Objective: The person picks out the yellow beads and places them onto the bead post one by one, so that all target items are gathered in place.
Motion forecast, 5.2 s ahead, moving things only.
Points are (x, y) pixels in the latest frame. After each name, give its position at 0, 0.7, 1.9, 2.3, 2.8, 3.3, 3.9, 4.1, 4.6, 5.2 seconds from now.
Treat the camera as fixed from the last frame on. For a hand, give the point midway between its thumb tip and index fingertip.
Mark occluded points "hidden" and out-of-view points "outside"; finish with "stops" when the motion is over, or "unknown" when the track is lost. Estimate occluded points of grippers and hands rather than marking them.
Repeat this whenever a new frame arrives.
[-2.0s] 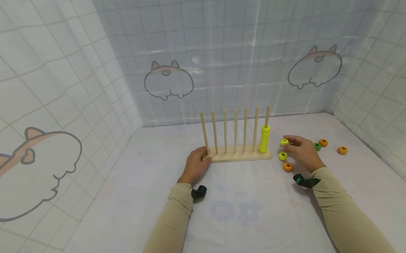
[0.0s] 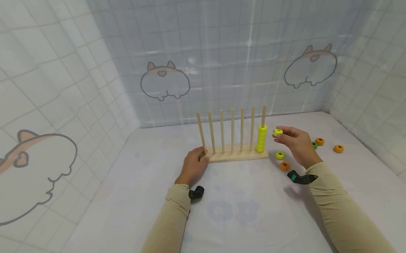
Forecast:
yellow bead: (278, 133) (276, 126) (274, 117) (274, 113) (274, 105) (271, 101) (269, 100) (268, 100) stops
right hand: (272, 132) (270, 124) (268, 115) (268, 111) (269, 103) (266, 99) (263, 98) (261, 98) stops

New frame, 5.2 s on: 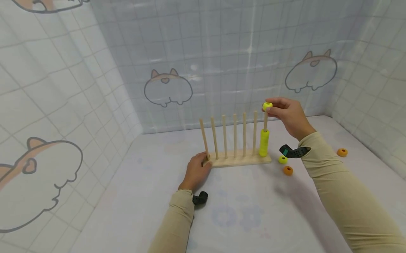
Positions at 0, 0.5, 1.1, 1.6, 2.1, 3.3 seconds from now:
yellow bead: (268, 106) (267, 108) (267, 109) (266, 109) (265, 107) (263, 125)
right hand: (261, 104) (261, 105) (260, 107) (260, 106) (259, 105) (269, 118)

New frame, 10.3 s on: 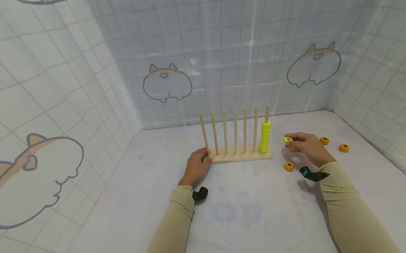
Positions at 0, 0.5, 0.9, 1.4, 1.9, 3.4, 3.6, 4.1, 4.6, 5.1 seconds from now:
yellow bead: (288, 141) (288, 139) (288, 137) (286, 136) (284, 136) (282, 131) (281, 131) (279, 126) (279, 119) (279, 110)
right hand: (282, 139) (282, 136) (282, 135) (280, 134) (279, 134) (278, 130) (277, 130) (273, 125) (273, 117) (273, 108)

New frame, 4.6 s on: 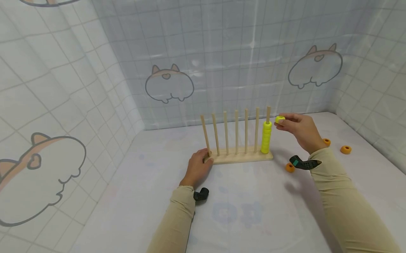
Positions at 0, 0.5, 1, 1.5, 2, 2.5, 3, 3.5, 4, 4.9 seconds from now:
yellow bead: (280, 120) (280, 111) (278, 106) (276, 104) (274, 103) (273, 101) (272, 101) (272, 102) stops
right hand: (274, 118) (274, 109) (273, 104) (271, 102) (269, 101) (268, 100) (266, 100) (267, 101) stops

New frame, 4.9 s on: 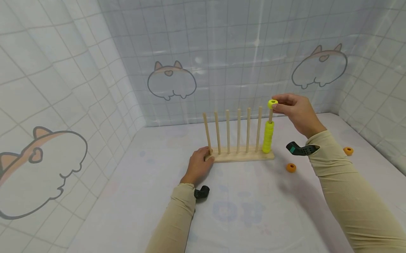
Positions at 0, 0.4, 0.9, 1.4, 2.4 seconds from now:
yellow bead: (273, 104) (272, 105) (270, 119) stops
right hand: (268, 102) (268, 102) (269, 101) (270, 103) (277, 123)

